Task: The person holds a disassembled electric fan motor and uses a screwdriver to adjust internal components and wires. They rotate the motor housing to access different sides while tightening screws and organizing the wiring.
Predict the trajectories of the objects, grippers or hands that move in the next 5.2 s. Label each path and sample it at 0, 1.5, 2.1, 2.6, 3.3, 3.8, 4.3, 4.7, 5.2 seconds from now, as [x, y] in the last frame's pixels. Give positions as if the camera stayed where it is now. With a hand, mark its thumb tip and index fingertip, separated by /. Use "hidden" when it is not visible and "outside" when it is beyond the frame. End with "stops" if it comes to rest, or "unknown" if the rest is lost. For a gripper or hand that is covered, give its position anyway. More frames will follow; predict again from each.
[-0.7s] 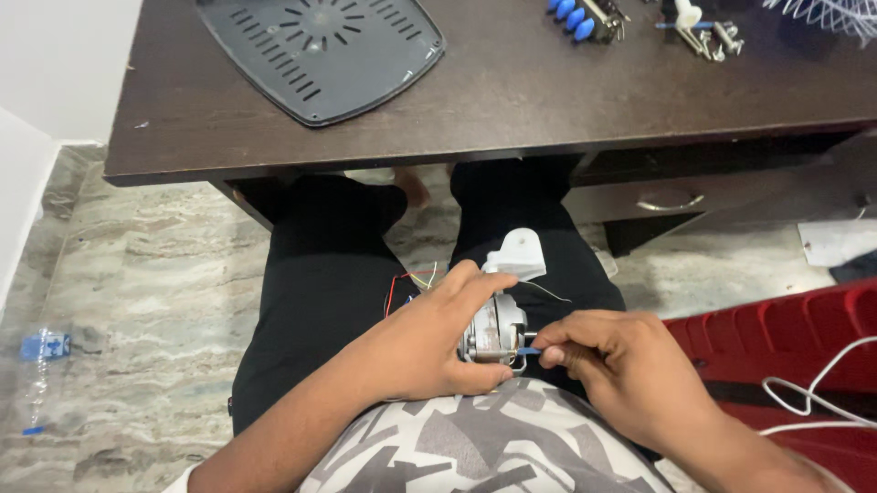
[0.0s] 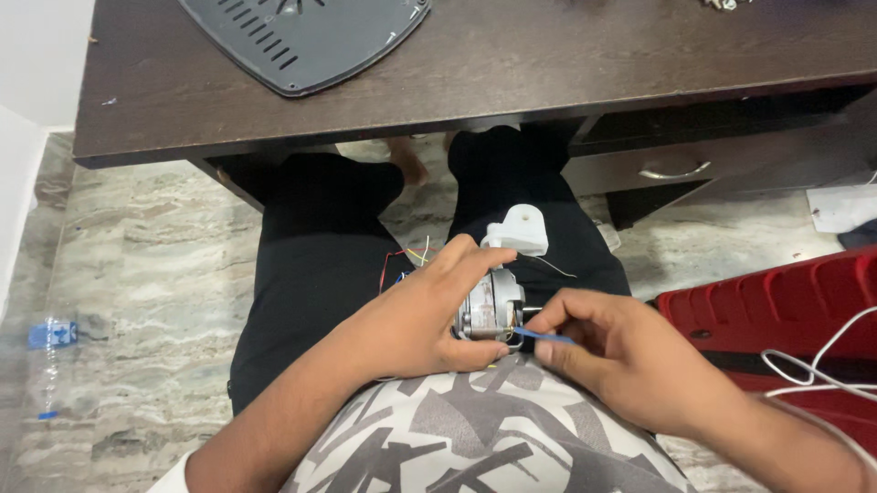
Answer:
silver fan motor with white bracket and wires: [489, 304] [475, 298] [482, 299] [489, 295] [522, 304] [506, 292] [497, 290] [490, 297] [470, 302]
small thin blue tool: [541, 336] hidden [514, 326] [526, 333] [543, 341] [530, 325] hidden hidden hidden
left hand: [498, 359]/[510, 254] [493, 350]/[500, 249] [495, 354]/[501, 248] [498, 350]/[500, 256] [528, 356]/[547, 254] [522, 342]/[521, 240] [516, 343]/[516, 236] [504, 348]/[512, 242] [483, 361]/[488, 238]
right hand: [536, 358]/[529, 344] [533, 339]/[507, 315] [521, 324]/[512, 333] [545, 336]/[527, 323] [554, 335]/[550, 340] [550, 337]/[550, 321] [556, 331]/[535, 309] [548, 344]/[527, 315] [532, 351]/[513, 316]

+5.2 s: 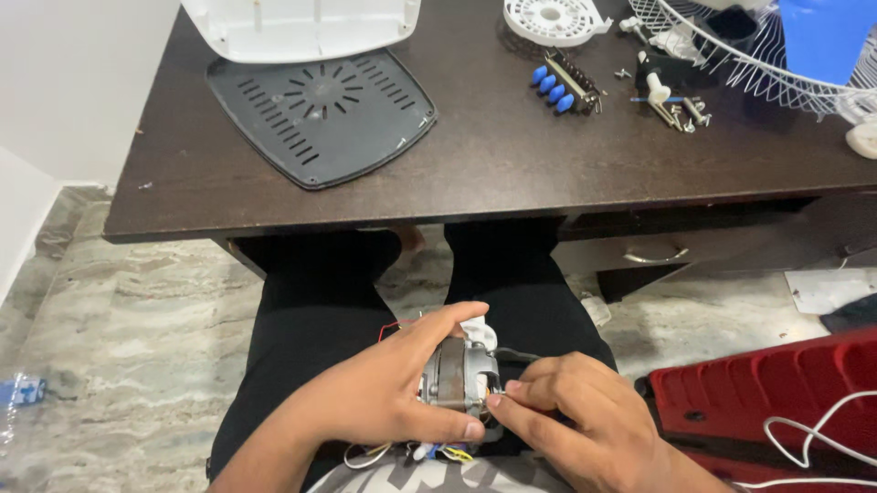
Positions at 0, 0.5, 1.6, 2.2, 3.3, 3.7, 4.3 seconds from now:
silver fan motor with white bracket and wires: [460, 375] [458, 376] [473, 384] [469, 387] [463, 379] [460, 374] [464, 396]
small thin blue tool: hidden [482, 391] [499, 404] hidden [487, 395] [479, 392] hidden
left hand: [471, 437]/[478, 312] [470, 428]/[474, 322] [491, 432]/[477, 327] [473, 415]/[478, 320] [466, 405]/[471, 310] [462, 403]/[470, 310] [457, 377]/[463, 303]
right hand: [518, 428]/[500, 395] [535, 407]/[492, 387] [517, 411]/[513, 395] [518, 425]/[498, 395] [499, 427]/[509, 418] [513, 417]/[494, 389] [501, 395]/[496, 391]

